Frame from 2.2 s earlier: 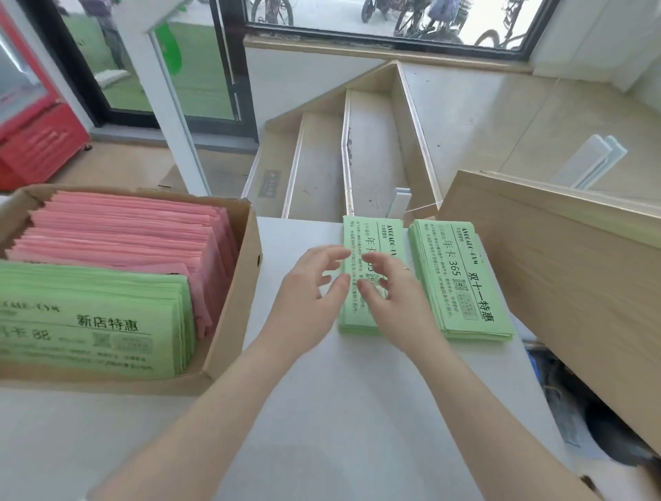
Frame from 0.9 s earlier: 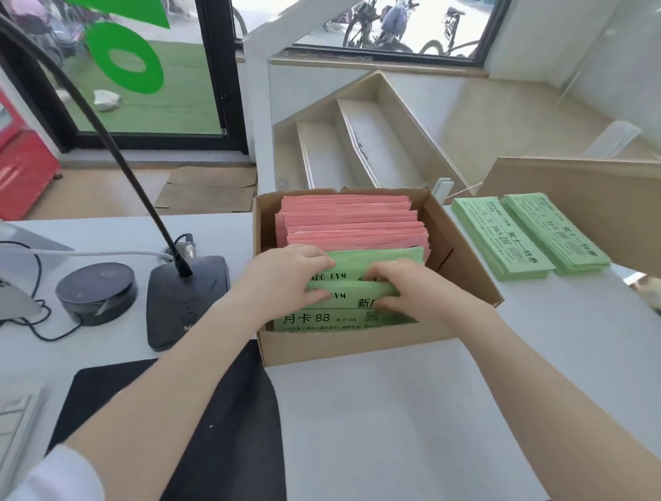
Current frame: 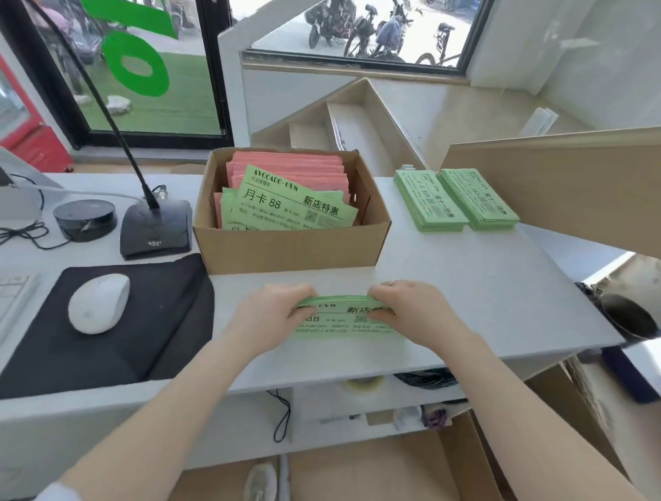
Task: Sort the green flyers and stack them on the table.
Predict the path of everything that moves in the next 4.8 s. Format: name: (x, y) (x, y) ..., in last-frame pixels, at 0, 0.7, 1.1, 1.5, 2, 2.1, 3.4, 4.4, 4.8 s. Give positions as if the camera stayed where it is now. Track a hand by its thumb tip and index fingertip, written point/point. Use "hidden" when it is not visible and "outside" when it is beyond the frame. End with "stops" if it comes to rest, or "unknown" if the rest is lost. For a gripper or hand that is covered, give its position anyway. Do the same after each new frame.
bunch of green 88 flyers: (343, 315) (363, 314) (382, 278) (440, 262) (488, 209) (485, 205) (480, 198) stops
bunch of green 88 flyers: (291, 205) (291, 205) (291, 205) (291, 205) (291, 205) (291, 205) (291, 205) (282, 224) (283, 232)
left hand: (317, 302)/(315, 297) (313, 309)/(319, 293) (359, 249)/(364, 245) (419, 213)/(423, 205) (478, 194)/(477, 185) (478, 189)/(481, 183) (480, 166)/(474, 154) (243, 184)/(261, 182) (250, 194)/(264, 177)
right hand: (366, 308)/(377, 300) (409, 315)/(410, 310) (409, 266)/(409, 253) (450, 235)/(448, 233) (504, 189)/(499, 188) (503, 183)/(499, 184) (491, 173)/(488, 165) (294, 202)/(282, 188) (302, 218)/(285, 203)

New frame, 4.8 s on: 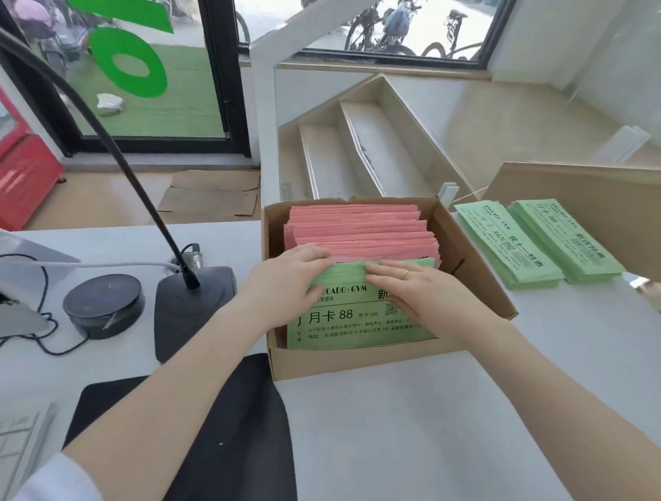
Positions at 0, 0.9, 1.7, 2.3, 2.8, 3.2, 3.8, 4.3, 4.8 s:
bunch of green 88 flyers: (356, 310) (355, 305) (461, 419) (479, 389) (543, 366) (588, 322) (494, 238) (488, 251) (484, 253)
left hand: (325, 276)/(338, 248) (331, 307)/(334, 280) (456, 442)/(439, 420) (438, 425)/(449, 409) (559, 370)/(577, 352) (601, 265)/(592, 255) (504, 227)/(503, 217) (480, 211)/(482, 210) (486, 204)/(456, 197)
right hand: (389, 300)/(366, 281) (382, 309)/(391, 298) (526, 443)/(526, 417) (568, 421)/(573, 405) (626, 383)/(641, 362) (622, 302)/(619, 302) (528, 221)/(527, 225) (517, 213)/(512, 210) (511, 216)/(500, 208)

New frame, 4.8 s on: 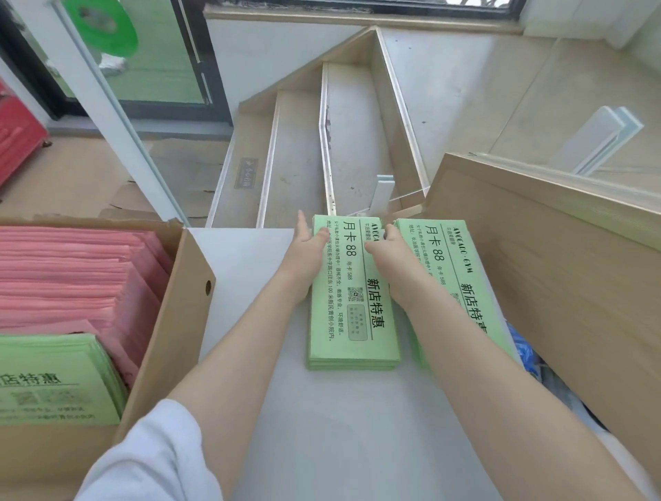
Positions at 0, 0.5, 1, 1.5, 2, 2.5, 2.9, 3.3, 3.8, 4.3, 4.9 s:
bunch of green 88 flyers: (41, 380) (41, 380) (41, 380) (41, 380) (31, 369) (36, 381) outside outside outside outside outside
left hand: (326, 227)/(300, 209) (324, 289)/(315, 262) (324, 341)/(306, 292) outside outside outside outside outside outside outside outside
right hand: (368, 247)/(364, 230) (369, 298)/(366, 275) (370, 367)/(378, 325) (36, 416)/(22, 404) (61, 374)/(57, 322) (34, 412)/(35, 388) outside outside outside outside outside

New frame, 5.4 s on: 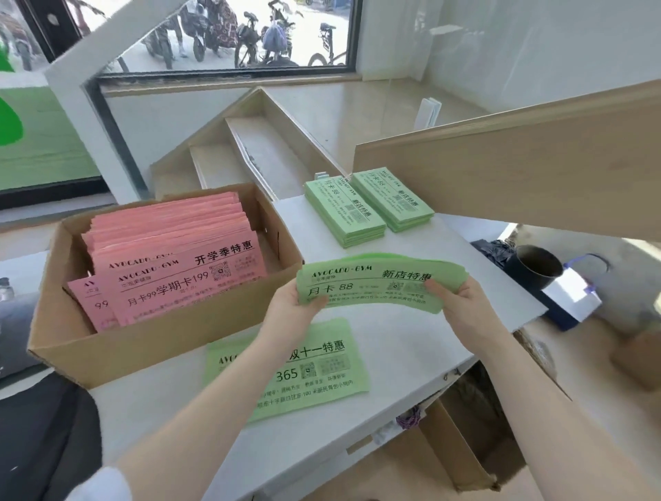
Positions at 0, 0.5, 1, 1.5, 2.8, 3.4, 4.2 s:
bunch of green 88 flyers: (377, 284) (418, 285) (419, 286) (414, 272) (392, 195) stops
left hand: (327, 295)/(334, 279) (364, 243)/(366, 262) (372, 266)/(371, 259) (365, 258)/(367, 250) (374, 183)/(373, 185) (383, 173)/(371, 168) (238, 386)/(245, 364)
right hand: (425, 281)/(415, 268) (460, 264)/(463, 263) (449, 287)/(454, 276) (453, 273)/(454, 270) (400, 182)/(400, 184) (401, 170)/(398, 167) (296, 354)/(291, 317)

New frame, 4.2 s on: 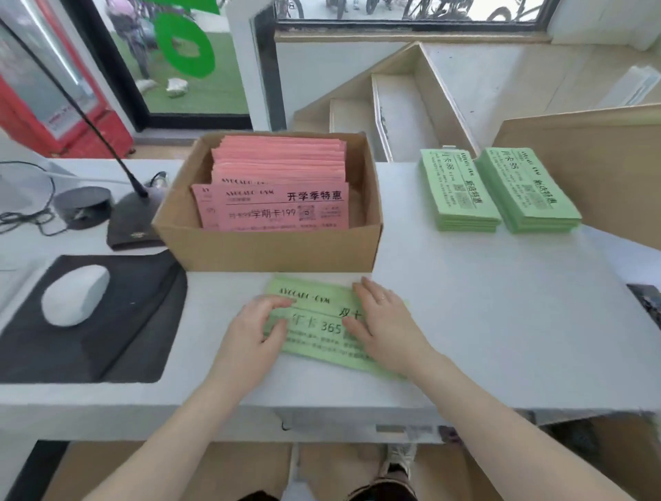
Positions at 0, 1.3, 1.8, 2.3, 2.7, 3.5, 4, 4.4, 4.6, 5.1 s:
bunch of green 365 flyers: (330, 325) (444, 271) (452, 270) (484, 270) (512, 201) (455, 182) (456, 187) (456, 189) (456, 191) (462, 184)
left hand: (282, 316)/(294, 300) (390, 264)/(381, 253) (402, 271)/(405, 255) (434, 271)/(440, 257) (476, 171)/(481, 159) (440, 177)/(439, 169) (443, 164)/(443, 161) (473, 220)/(434, 172) (471, 224)/(444, 178) (477, 221)/(449, 173)
right hand: (343, 312)/(353, 278) (500, 278)/(507, 265) (502, 266)/(500, 244) (542, 274)/(548, 263) (533, 200)/(529, 197) (467, 178)/(475, 170) (464, 166)/(463, 162) (441, 152)/(441, 144) (439, 154)/(439, 150) (458, 164)/(457, 151)

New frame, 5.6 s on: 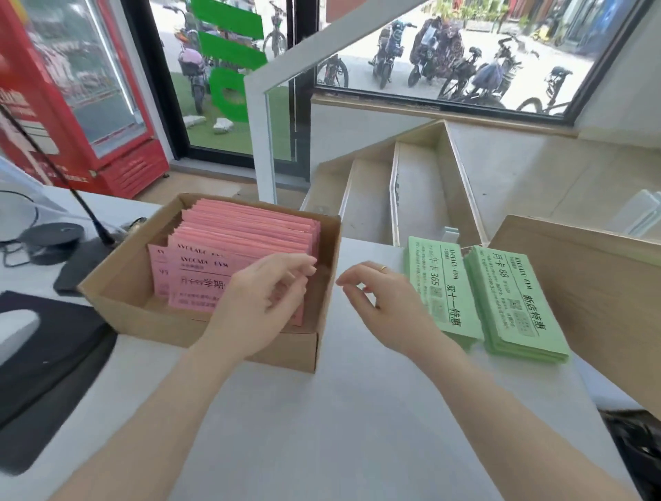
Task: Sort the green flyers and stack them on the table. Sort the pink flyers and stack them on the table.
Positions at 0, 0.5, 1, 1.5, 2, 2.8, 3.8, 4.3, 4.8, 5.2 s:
bunch of pink flyers: (222, 281) (222, 281) (227, 299) (213, 265) (225, 455) (269, 419) (281, 425) (296, 420) (415, 455) (526, 465)
left hand: (305, 279)/(321, 261) (183, 260)/(202, 223) (187, 274)/(205, 230) (140, 254)/(145, 234) (133, 443)/(123, 438) (174, 417)/(168, 399) (201, 398)/(201, 381) (222, 396)/(224, 380) (370, 395)/(384, 385) (494, 405)/(504, 388)
right hand: (346, 285)/(334, 286) (218, 279)/(217, 240) (233, 291)/(235, 274) (235, 280)/(233, 267) (246, 498)/(260, 499) (282, 473)/(292, 467) (293, 469)/(325, 433) (328, 474)/(376, 459) (414, 426)/(428, 431) (549, 429)/(548, 443)

